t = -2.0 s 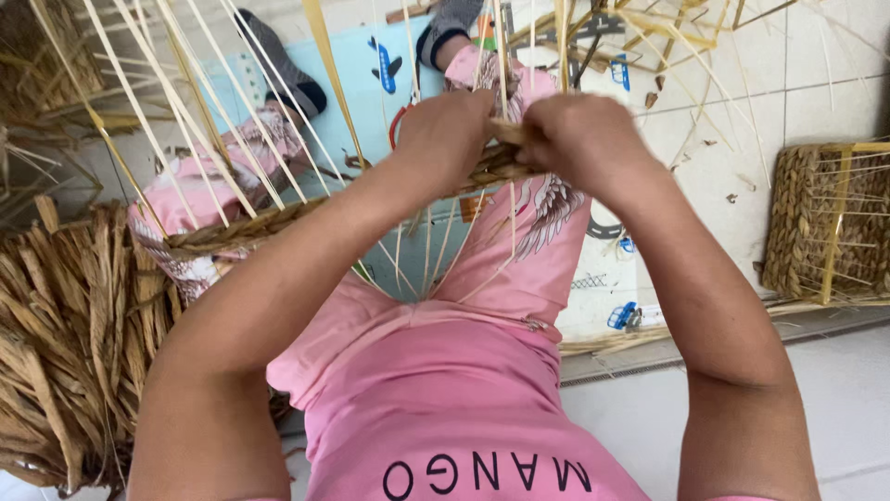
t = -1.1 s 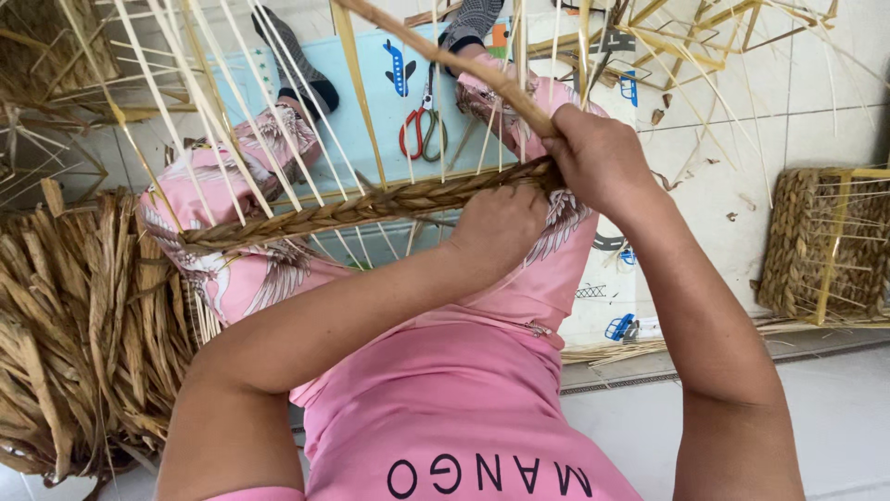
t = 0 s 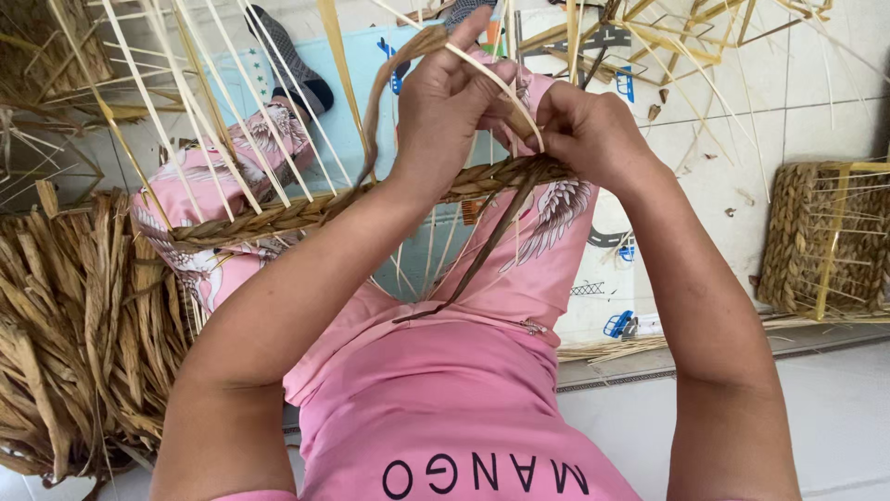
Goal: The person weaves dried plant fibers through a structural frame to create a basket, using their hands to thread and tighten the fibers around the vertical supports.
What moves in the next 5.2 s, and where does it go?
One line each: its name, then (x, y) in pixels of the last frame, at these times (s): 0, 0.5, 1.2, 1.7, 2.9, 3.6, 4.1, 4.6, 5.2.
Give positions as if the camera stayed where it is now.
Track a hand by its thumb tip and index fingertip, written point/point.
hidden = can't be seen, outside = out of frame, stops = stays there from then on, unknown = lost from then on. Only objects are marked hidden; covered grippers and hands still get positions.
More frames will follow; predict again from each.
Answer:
light tan fiber strand: (403, 56) (413, 55) (354, 209) (278, 208) (323, 217) (325, 248) (361, 230) (447, 246) (450, 248)
dark brown fiber strand: (487, 248) (487, 248) hidden hidden (496, 105) (400, 79) (407, 108) (426, 77) (379, 98)
left hand: (502, 73)/(492, 18) (412, 3)/(409, 12) (531, 193)/(533, 152) (501, 154)/(498, 147) (518, 174)/(522, 167) (507, 167)/(509, 157) (455, 199)/(445, 163) (494, 134)/(497, 143) (509, 146)/(492, 140)
right hand: (548, 138)/(547, 124) (544, 137)/(539, 129) (542, 108)/(537, 112) (529, 146)/(534, 119) (536, 133)/(538, 123) (533, 143)/(531, 129) (517, 159)/(521, 142) (532, 146)/(531, 139) (521, 161)/(512, 150)

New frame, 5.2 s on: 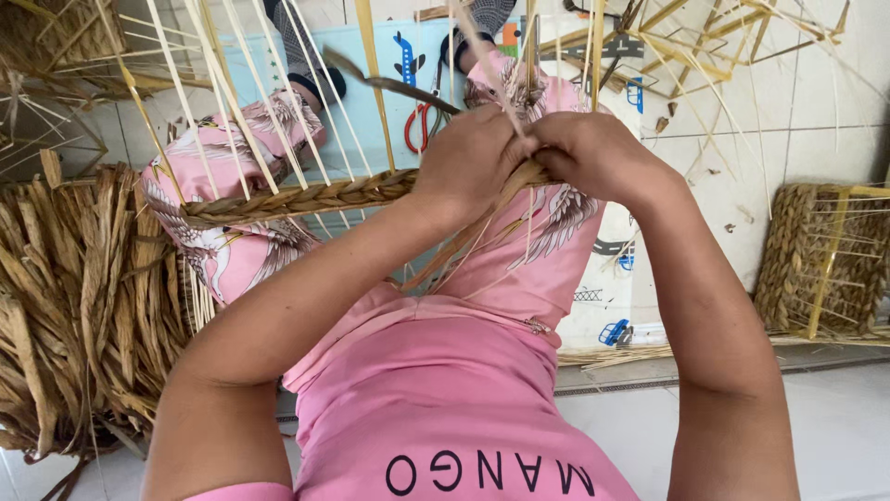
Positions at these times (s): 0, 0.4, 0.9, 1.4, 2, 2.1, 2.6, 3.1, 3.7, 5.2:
basket frame with woven rim and upright spokes: (392, 186) (390, 186) (409, 167) (421, 168) (401, 174) (401, 173) (388, 190) stops
light tan fiber strand: (456, 245) (474, 225) (497, 206) (504, 212) (493, 214) (493, 214) (483, 231) (483, 231) (483, 231) hidden
dark brown fiber strand: (403, 88) (360, 153) (448, 178) (453, 181) (430, 186) (430, 185) (393, 214) hidden hidden hidden
long tan-brown fiber strand: hidden hidden hidden (148, 265) (127, 265) (123, 266) outside (387, 221) (391, 172) (298, 222)
left hand: (530, 144)/(512, 137) (485, 182)/(481, 157) (12, 238)/(34, 229) (163, 306)/(141, 303) (97, 320)/(95, 321) (80, 327)/(72, 324) (11, 307)/outside (235, 279)/(256, 263) (389, 194)/(390, 181) (509, 152)/(503, 135)
right hand: (538, 161)/(530, 149) (536, 132)/(544, 131) (547, 113)/(555, 115) (576, 109)/(577, 104) (542, 134)/(542, 134) (539, 133)/(541, 134) (439, 208)/(424, 204) (551, 169)/(545, 178) (560, 122)/(563, 119) (544, 128)/(552, 133)

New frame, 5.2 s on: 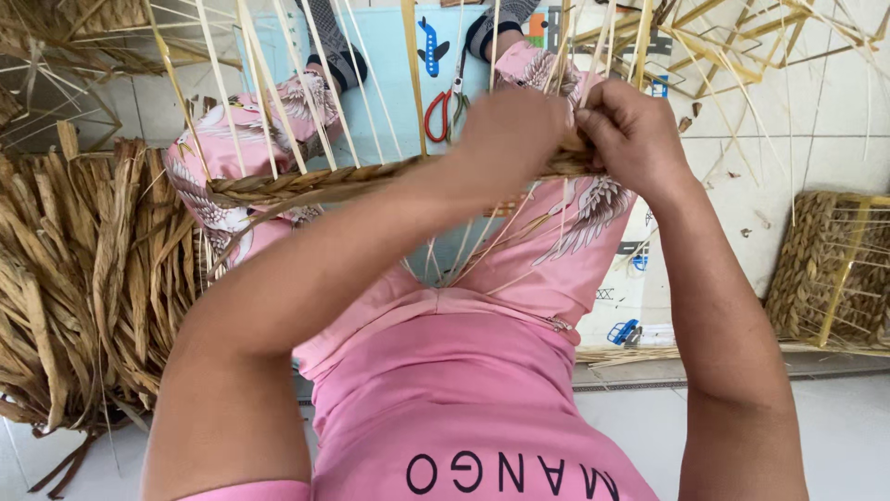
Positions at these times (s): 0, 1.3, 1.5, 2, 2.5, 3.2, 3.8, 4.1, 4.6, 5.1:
long tan-brown fiber strand: (327, 198) (464, 116) (442, 117) (372, 126) (349, 184) (361, 78) (425, 30) (311, 78) (309, 91) (270, 90)
left hand: (543, 136)/(538, 119) (558, 106)/(552, 91) (483, 73)/(486, 91) (473, 127)/(472, 122) (496, 178)/(506, 147) (480, 181)/(483, 175) (498, 84)/(496, 97) (491, 117)/(494, 117) (478, 176)/(474, 152) (444, 149)/(457, 144)
right hand: (580, 113)/(588, 119) (559, 156)/(562, 153) (558, 123)/(565, 109) (536, 132)/(537, 126) (542, 120)/(534, 120) (518, 133)/(521, 126) (544, 138)/(541, 133) (518, 137)/(508, 125) (518, 118)/(511, 119) outside

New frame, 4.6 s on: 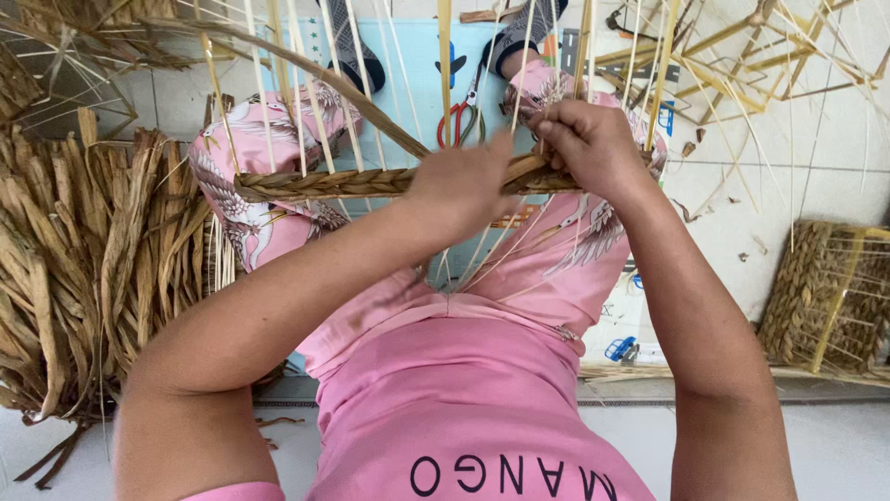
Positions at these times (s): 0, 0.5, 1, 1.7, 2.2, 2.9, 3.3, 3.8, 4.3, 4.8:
long tan-brown fiber strand: (341, 86) (301, 82) (427, 133) (421, 274) (375, 308) (378, 303) (321, 148) (396, 31) (398, 18) (437, 204)
left hand: (500, 181)/(497, 157) (466, 152)/(479, 148) (405, 131)/(414, 119) (494, 139)/(504, 140) (513, 155)/(525, 134) (484, 194)/(478, 170) (463, 156)/(454, 144) (497, 128)/(494, 128) (503, 150)/(514, 136) (448, 146)/(451, 135)
right hand: (543, 127)/(535, 127) outside (512, 157)/(520, 147) (536, 159)/(529, 152) (505, 161)/(497, 136) (516, 141)/(522, 141) (522, 111)/(537, 106) (507, 160)/(512, 154) (488, 156)/(487, 143) (487, 148)/(481, 142)

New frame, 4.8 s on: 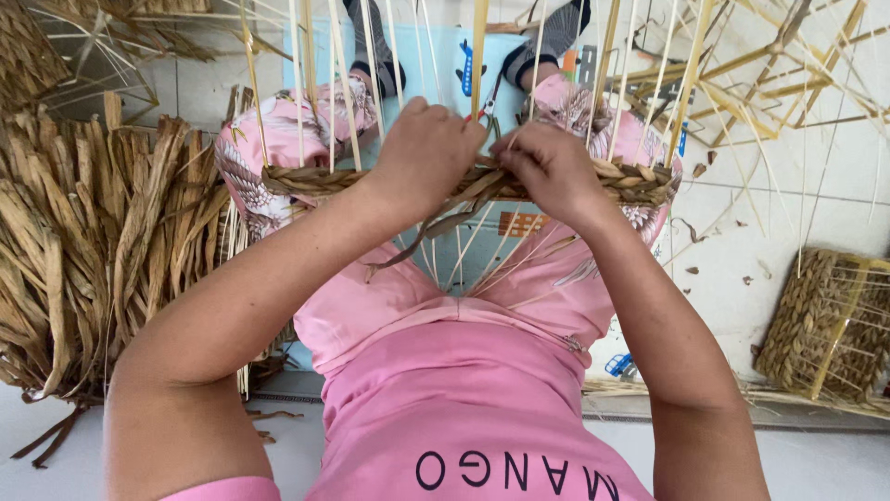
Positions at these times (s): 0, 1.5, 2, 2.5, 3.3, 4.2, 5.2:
basket frame with woven rim and upright spokes: (470, 182) (467, 182) (473, 188) (475, 180) (471, 192) (486, 193) (491, 179)
long tan-brown fiber strand: (452, 209) (294, 182) (427, 143) (374, 196) (323, 229) (383, 241) (381, 233)
left hand: (466, 152)/(469, 141) (451, 164)/(448, 155) (434, 218)/(436, 208) (481, 116)/(472, 101) (453, 199)/(456, 189) (340, 201)/(285, 156) (179, 263)/(156, 275)
right hand: (503, 155)/(498, 149) (469, 164)/(466, 144) (487, 150)/(497, 150) (493, 143)/(496, 138) (492, 147)/(485, 143) (494, 156)/(496, 139) (490, 146)/(498, 142)

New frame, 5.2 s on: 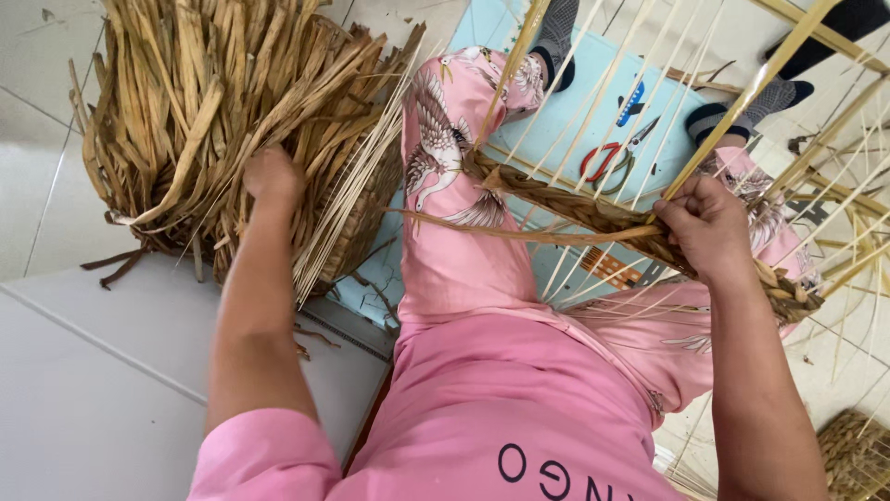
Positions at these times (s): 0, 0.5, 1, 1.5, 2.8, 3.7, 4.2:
golden brown fiber strand: (292, 125) (293, 20) (657, 204) (647, 222) (483, 230) (623, 123) (699, 141)
left hand: (300, 165)/(275, 167) (292, 63)/(294, 49) (656, 234)/(691, 177) (641, 227)/(636, 222) (605, 260)/(616, 230) (622, 201)/(621, 198) (672, 203)/(644, 211)
right hand: (657, 203)/(668, 202) (711, 160)/(719, 149) (676, 216)/(688, 201) (654, 234)/(656, 226) (650, 231)/(656, 219) (642, 210)/(646, 208) (635, 206)/(643, 186)

